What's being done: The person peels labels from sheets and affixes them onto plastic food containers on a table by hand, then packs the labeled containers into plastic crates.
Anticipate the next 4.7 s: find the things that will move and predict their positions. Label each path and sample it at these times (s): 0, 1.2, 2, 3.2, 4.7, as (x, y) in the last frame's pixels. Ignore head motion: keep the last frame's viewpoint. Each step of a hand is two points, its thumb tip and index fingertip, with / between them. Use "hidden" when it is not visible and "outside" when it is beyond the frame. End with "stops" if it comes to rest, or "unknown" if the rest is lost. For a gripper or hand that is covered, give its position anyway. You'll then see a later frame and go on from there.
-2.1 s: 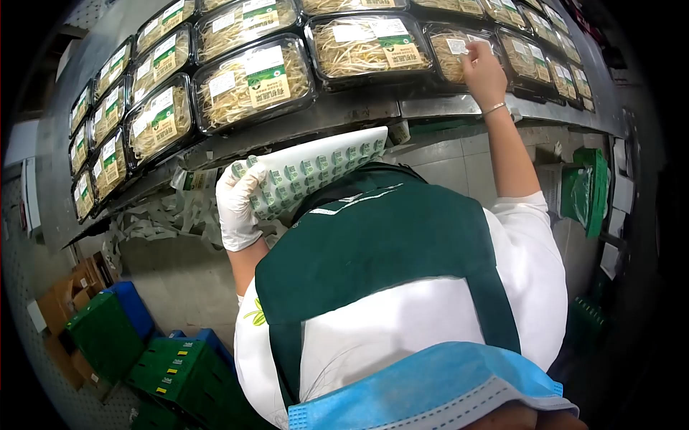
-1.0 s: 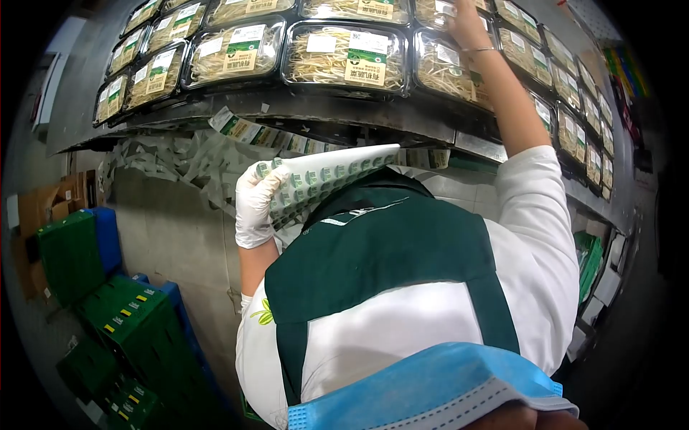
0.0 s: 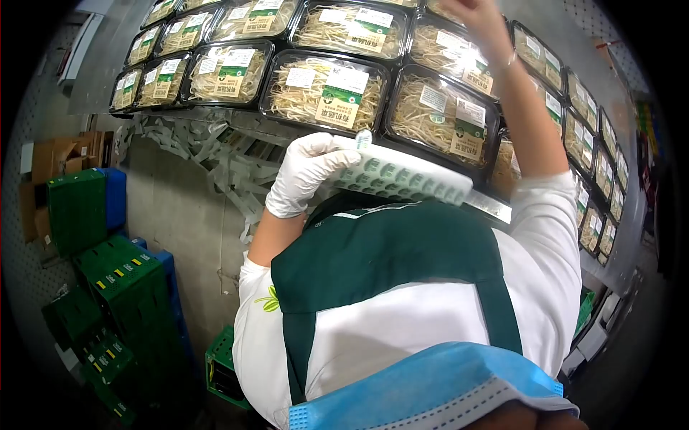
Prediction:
sheet of green stickers: (401, 175) (198, 170) (145, 166) (172, 174) (185, 148)
left hand: (356, 157)/(356, 155) (175, 161)/(178, 161) (120, 162)/(115, 142) (140, 167)/(138, 156) (156, 140)/(155, 136)
right hand: outside outside (170, 148)/(171, 125) (210, 139)/(223, 138) (301, 79)/(317, 68)

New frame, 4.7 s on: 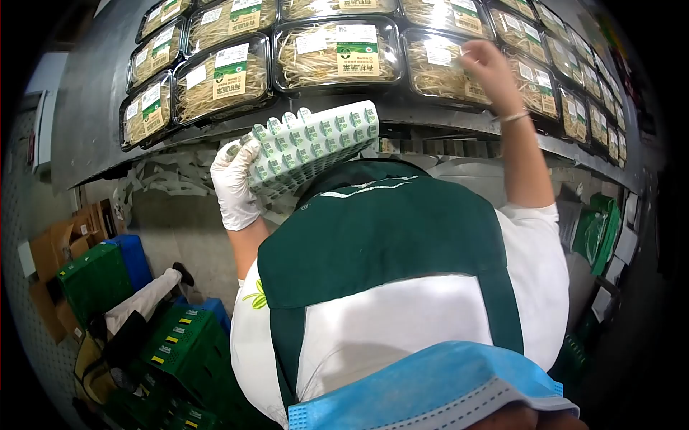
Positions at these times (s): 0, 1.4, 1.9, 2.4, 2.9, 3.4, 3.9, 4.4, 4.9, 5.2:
sheet of green stickers: (310, 145) (287, 148) (275, 97) (264, 99) (240, 118) (220, 139) (211, 141) (219, 139) (197, 167) (180, 188)
left hand: (252, 144)/(249, 140) (241, 155)/(238, 151) (234, 93)/(239, 81) (208, 99)/(215, 93) (189, 127)/(195, 123) (179, 153)/(182, 148) (175, 146)/(179, 141) (182, 136)/(187, 132) (169, 164)/(171, 153) (157, 195)/(160, 193)
right hand: (459, 55)/(462, 47) outside (265, 70)/(250, 55) (275, 22)/(259, 22) outside outside outside (245, 52)/(238, 31) (167, 152)/(161, 149) (149, 99)/(156, 86)

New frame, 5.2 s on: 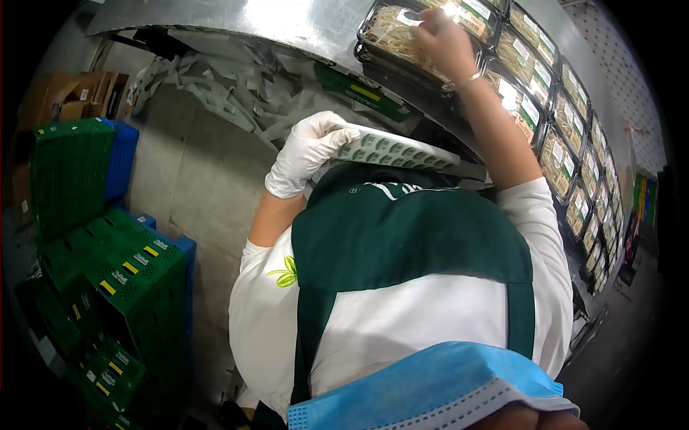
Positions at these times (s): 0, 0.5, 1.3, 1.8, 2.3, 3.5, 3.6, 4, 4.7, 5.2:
sheet of green stickers: (390, 150) (365, 131) (431, 118) (451, 120) (245, 28) outside outside hidden hidden hidden
black tray of bean sprouts: (404, 39) (404, 39) (404, 39) (404, 39) (404, 39) (421, 52) (409, 49) (416, 54) (408, 385) (370, 412)
black tray of bean sprouts: (465, 15) (465, 15) (465, 15) (465, 15) (465, 15) (455, 6) (446, 6) (453, 4) (457, 369) (396, 411)
black tray of bean sprouts: (512, 102) (512, 102) (512, 102) (512, 102) (512, 102) (500, 110) (497, 109) (516, 219) (342, 398) (282, 406)
black tray of bean sprouts: (525, 64) (525, 64) (525, 64) (525, 64) (525, 64) (524, 63) (524, 67) (576, 188) (366, 404) (286, 422)
left hand: (354, 134)/(352, 133) (310, 117)/(315, 109) (378, 93)/(370, 69) (398, 83)/(397, 69) (192, 62)/(203, 49) outside outside (435, 1)/outside (447, 385)/(447, 376) (394, 419)/(395, 417)
right hand: (410, 25)/(420, 20) outside/(464, 2) (489, 112)/(488, 91) (513, 117)/(518, 107) outside (549, 109)/(547, 107) (546, 106)/(544, 106) (569, 221)/(566, 226) (351, 427)/(343, 427) outside

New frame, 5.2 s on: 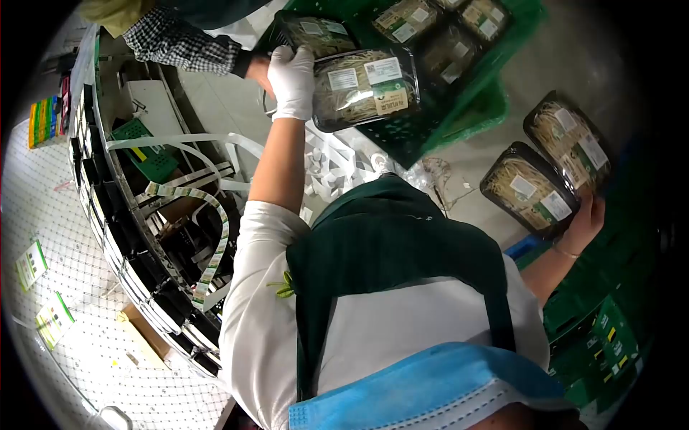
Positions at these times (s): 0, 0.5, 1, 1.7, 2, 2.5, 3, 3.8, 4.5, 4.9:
black tray of bean sprouts: (364, 88) (292, 210) (234, 272) (247, 210) (274, 146) (371, 26) (316, 39) stops
black tray of bean sprouts: (317, 38) (238, 120) (190, 213) (208, 145) (241, 80) (390, 70) (372, 80) (348, 75) hidden hidden
black tray of bean sprouts: (529, 190) (540, 185) (529, 183) (460, 107) (458, 108) (458, 108) (458, 108) (458, 108) hidden hidden
black tray of bean sprouts: (568, 142) (590, 149) (573, 135) (486, 77) (484, 79) (484, 79) (484, 79) (484, 79) hidden hidden
left hand: (307, 47)/(303, 59) (209, 196)/(205, 214) (184, 260)/(182, 271) (187, 193)/(184, 214) (210, 118)/(208, 118) (337, 29)/(330, 34) (305, 34)/(303, 20) (305, 119)/(305, 109) (285, 305)/(289, 308) (195, 360)/(194, 356)
right hand: (592, 188)/(586, 204) (600, 214)/(601, 210) (579, 217)/(577, 209) (433, 94)/(450, 76) (399, 87)/(391, 71) (422, 77)/(421, 65) (388, 121)/(393, 118) (365, 64)/(363, 55) (303, 77)/(300, 66) (299, 89)/(307, 77)

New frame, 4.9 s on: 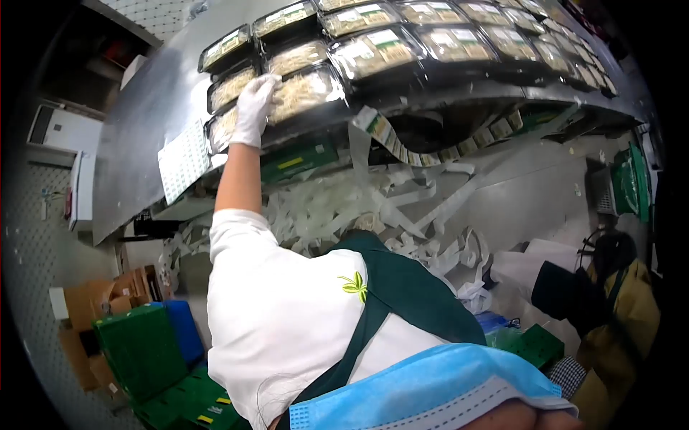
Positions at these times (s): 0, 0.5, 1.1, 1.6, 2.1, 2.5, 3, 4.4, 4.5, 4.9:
black tray of bean sprouts: (226, 47) (228, 49) (285, 45) (285, 50) (409, 105) (506, 357) hidden hidden hidden hidden
black tray of bean sprouts: (284, 18) (284, 18) (284, 18) (287, 18) (447, 30) (551, 347) (479, 428) (445, 413) hidden hidden
black tray of bean sprouts: (375, 54) (379, 61) (374, 60) (428, 161) outside (455, 422) outside outside outside (455, 422)
black tray of bean sprouts: (358, 18) (352, 18) (355, 20) (422, 84) outside outside (455, 426) stops
left hand: (273, 81)/(278, 80) (204, 61)/(203, 62) (254, 54)/(246, 60) (284, 24)/(285, 33) (471, 108)/(464, 94) (553, 373)/(554, 361) (494, 426)/(491, 421) (458, 414)/(463, 407) (467, 412)/(468, 407) (492, 370)/(492, 363)
right hand: (517, 376)/(519, 381) (389, 17)/(403, 21) (379, 17)/(405, 20) (467, 98)/(477, 111) outside outside outside outside outside (463, 416)/(471, 414)

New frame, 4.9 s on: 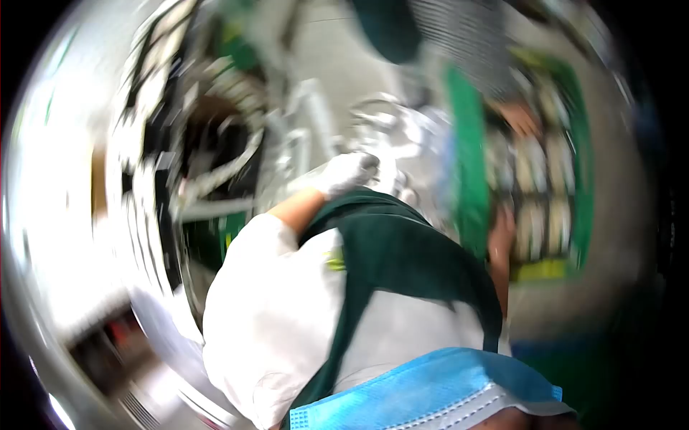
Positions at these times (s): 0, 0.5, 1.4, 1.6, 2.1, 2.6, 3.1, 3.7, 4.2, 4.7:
black tray of bean sprouts: (136, 141) (136, 141) (116, 134) (146, 114) (268, 160) (566, 219) (566, 158) stops
black tray of bean sprouts: (125, 147) (125, 147) (97, 133) (113, 110) (244, 96) (569, 154) (579, 112) hidden hidden hidden
black tray of bean sprouts: (119, 186) (119, 186) (117, 158) (122, 144) (124, 140) (184, 142) (283, 170) (434, 156) (507, 145) (505, 157)
black tray of bean sprouts: (114, 150) (114, 150) (114, 150) (114, 150) (110, 149) (162, 96) (282, 92) (471, 104) (551, 153) (535, 158)
left hand: (377, 171)/(378, 166) (129, 199)/(130, 198) (112, 179)/(114, 180) (117, 158)/(120, 163) (115, 141)/(111, 148) (137, 122)/(132, 121) (240, 115)/(242, 123) (434, 111)/(433, 109) (531, 190)/(531, 190) (480, 199)/(499, 185)
right hand: (493, 215)/(499, 203) (274, 109)/(282, 108) (102, 108)/(108, 101) (124, 80)/(131, 77) (255, 109)/(264, 114) (592, 163)/(599, 164) (591, 136)/(593, 138) (543, 143)/(548, 141) (542, 239)/(546, 237) (489, 205)/(492, 198)

